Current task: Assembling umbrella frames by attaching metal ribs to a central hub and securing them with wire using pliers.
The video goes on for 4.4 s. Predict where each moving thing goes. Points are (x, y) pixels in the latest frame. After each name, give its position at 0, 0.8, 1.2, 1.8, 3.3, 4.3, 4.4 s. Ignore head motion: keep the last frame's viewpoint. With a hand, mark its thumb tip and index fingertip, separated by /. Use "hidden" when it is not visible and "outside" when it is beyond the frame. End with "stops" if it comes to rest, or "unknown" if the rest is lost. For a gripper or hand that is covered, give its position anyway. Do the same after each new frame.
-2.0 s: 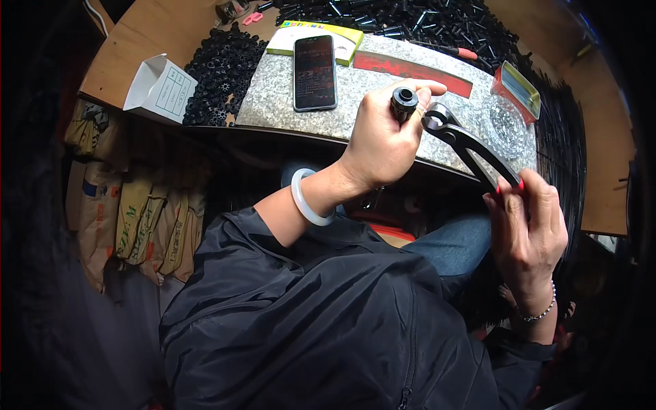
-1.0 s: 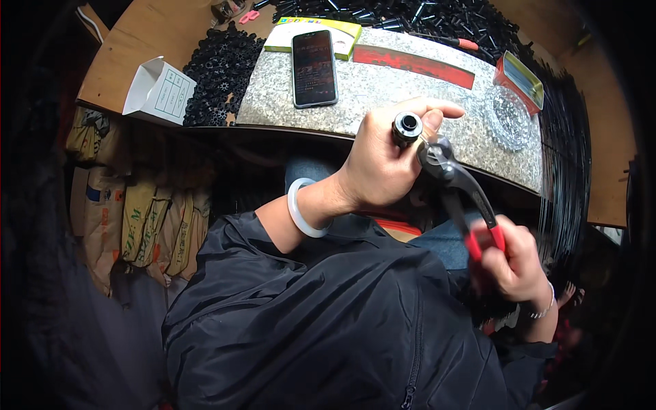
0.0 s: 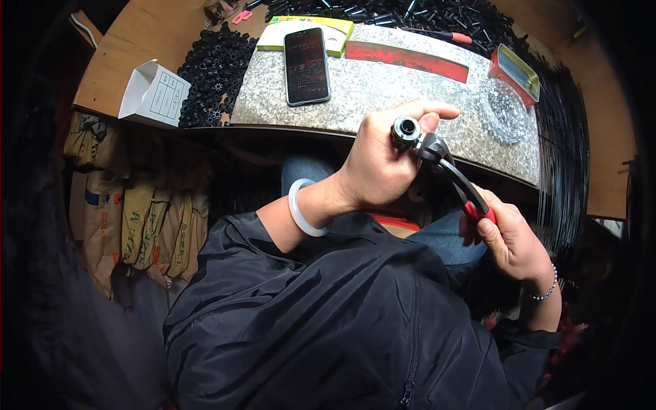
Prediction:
red-handled pliers: (459, 182) (495, 97) (510, 90) (461, 246) (469, 171) (498, 161) (498, 158)
folded umbrella frame with hub: (405, 132) (411, 128) (417, 126) (430, 142) (401, 108) (425, 95) (426, 91)
left hand: (437, 124)/(451, 121) (445, 117)/(460, 114) (451, 118)/(465, 115) (453, 146)/(474, 125) (437, 95)/(458, 90) (458, 87)/(476, 89) (459, 85)/(477, 85)
right hand: (475, 220)/(458, 197) (505, 117)/(514, 117) (521, 110)/(524, 107) (443, 161)/(458, 140) (481, 222)/(464, 174) (512, 201)/(521, 198) (513, 198)/(521, 190)

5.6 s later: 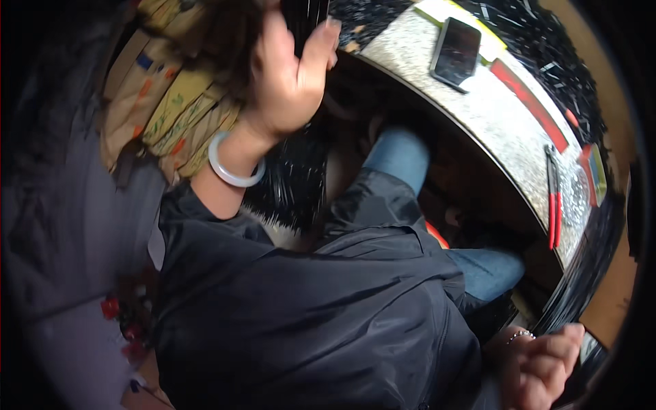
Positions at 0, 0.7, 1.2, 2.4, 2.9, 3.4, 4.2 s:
bundle of black umbrella ribs: hidden hidden hidden hidden hidden (622, 140) (596, 95)
left hand: (332, 27)/(321, 19) (305, 163)/(304, 150) (421, 170)/(427, 168) (467, 202)/(473, 202) unknown
right hand: (499, 409)/(525, 365) (550, 246)/(555, 251) (585, 283)/(593, 286) unknown

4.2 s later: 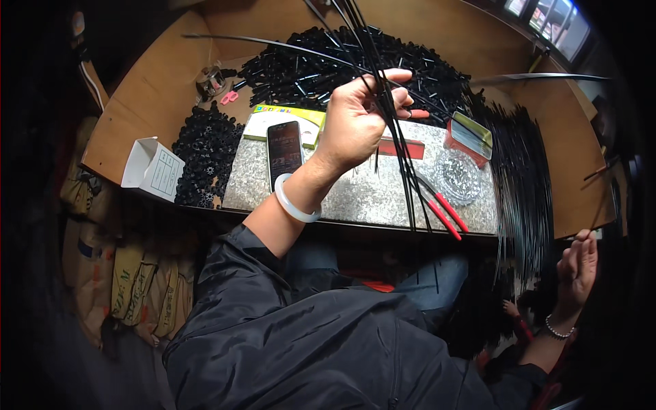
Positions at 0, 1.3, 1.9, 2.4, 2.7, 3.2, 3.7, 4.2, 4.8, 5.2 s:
bundle of black umbrella ribs: (387, 108) (419, 155) (422, 150) (434, 155) (447, 151) (426, 153) (388, 165) (374, 197) (379, 210) (378, 214)
left hand: (406, 91)/(411, 75) (441, 123)/(447, 106) (433, 114)/(427, 73) (462, 138)/(460, 103) (468, 152)/(474, 116) (449, 155)/(455, 144) (380, 115)/(388, 100) (390, 223)/(396, 212) (378, 232)/(411, 230) (379, 230)/(412, 232)
right hand: (586, 243)/(579, 235) (479, 261)/(467, 248) (542, 211)/(544, 213) (561, 189)/(560, 187) (516, 192)/(507, 192) (454, 269)/(437, 270) (410, 251)/(409, 247) (384, 248)/(389, 239) (469, 140)/(471, 138) (461, 134)/(464, 133)

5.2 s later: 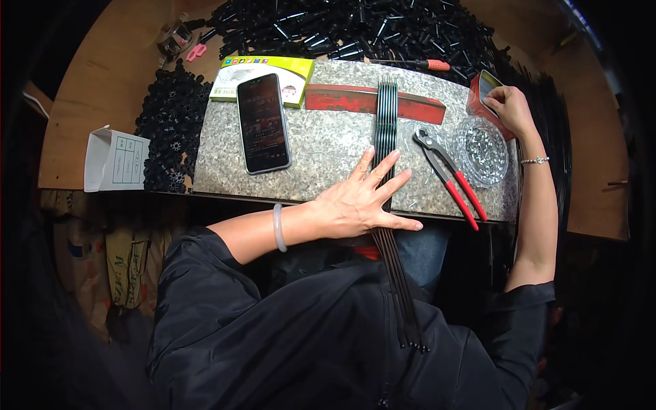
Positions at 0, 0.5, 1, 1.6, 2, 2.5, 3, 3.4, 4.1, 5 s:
short metal wire: hidden (413, 92) (400, 90) (399, 87) (395, 87) (390, 86) (389, 85) (387, 85) hidden hidden
right hand: (488, 100)/(491, 98) (423, 92)/(422, 87) (409, 89)/(409, 86) (410, 87)/(412, 85) (408, 87)/(410, 85) (407, 88)/(404, 82) (410, 87)/(399, 80) (410, 86)/(397, 80) (502, 98)/(505, 97) (416, 84)/(421, 89)

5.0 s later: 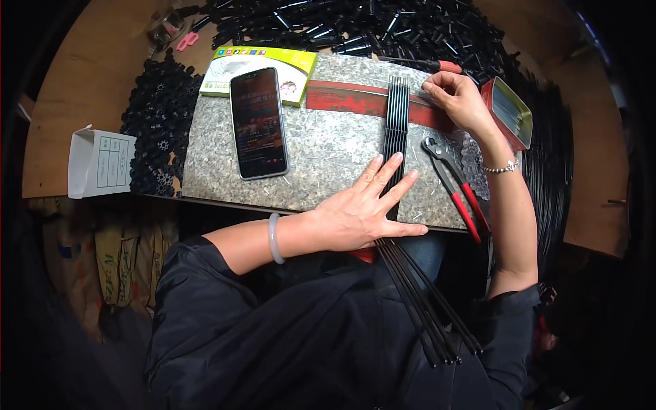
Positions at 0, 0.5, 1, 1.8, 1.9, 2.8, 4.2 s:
bundle of black umbrella ribs: (390, 205) (389, 205) (389, 206) (389, 206) (390, 206) (417, 268) (415, 271)
right hand: (425, 86)/(429, 91) (425, 86)/(428, 91) (414, 83)/(414, 83) (471, 63)/(470, 60) (504, 99)/(506, 97) (488, 318)/(501, 318) (478, 316)/(490, 323)

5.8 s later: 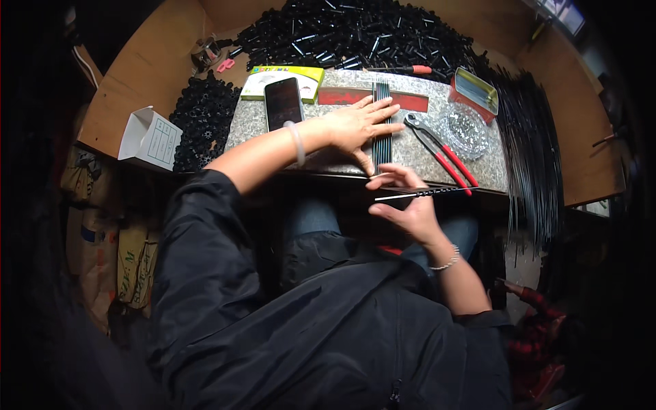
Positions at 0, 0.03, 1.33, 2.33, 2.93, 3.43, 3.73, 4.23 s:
bundle of black umbrella ribs: (383, 159) (384, 157) (427, 187) (415, 215) (426, 209) (417, 216) (407, 236) (396, 248)
short metal wire: hidden hidden hidden (425, 186) (429, 179) (431, 187) (422, 195) (411, 204)
short metal wire: hidden hidden hidden (414, 179) (422, 173) (423, 178) (409, 185) (407, 197)
black plastic umbrella hubs: hidden hidden hidden hidden (394, 54) (382, 57) (351, 128) (349, 183)
left hand: (368, 177)/(405, 129) (369, 167)/(403, 122) (453, 208)/(465, 100) (290, 54)/(297, 52) (402, 57)/(386, 49) (392, 46)/(393, 56) (364, 136)/(372, 130) (367, 185)/(385, 185)
right hand: (377, 211)/(389, 168) (368, 206)/(379, 172) (388, 214)/(383, 215) (421, 190)/(400, 204) (426, 184)/(406, 198) (422, 189)/(399, 198) (411, 210)/(398, 211) (399, 220)/(389, 219)

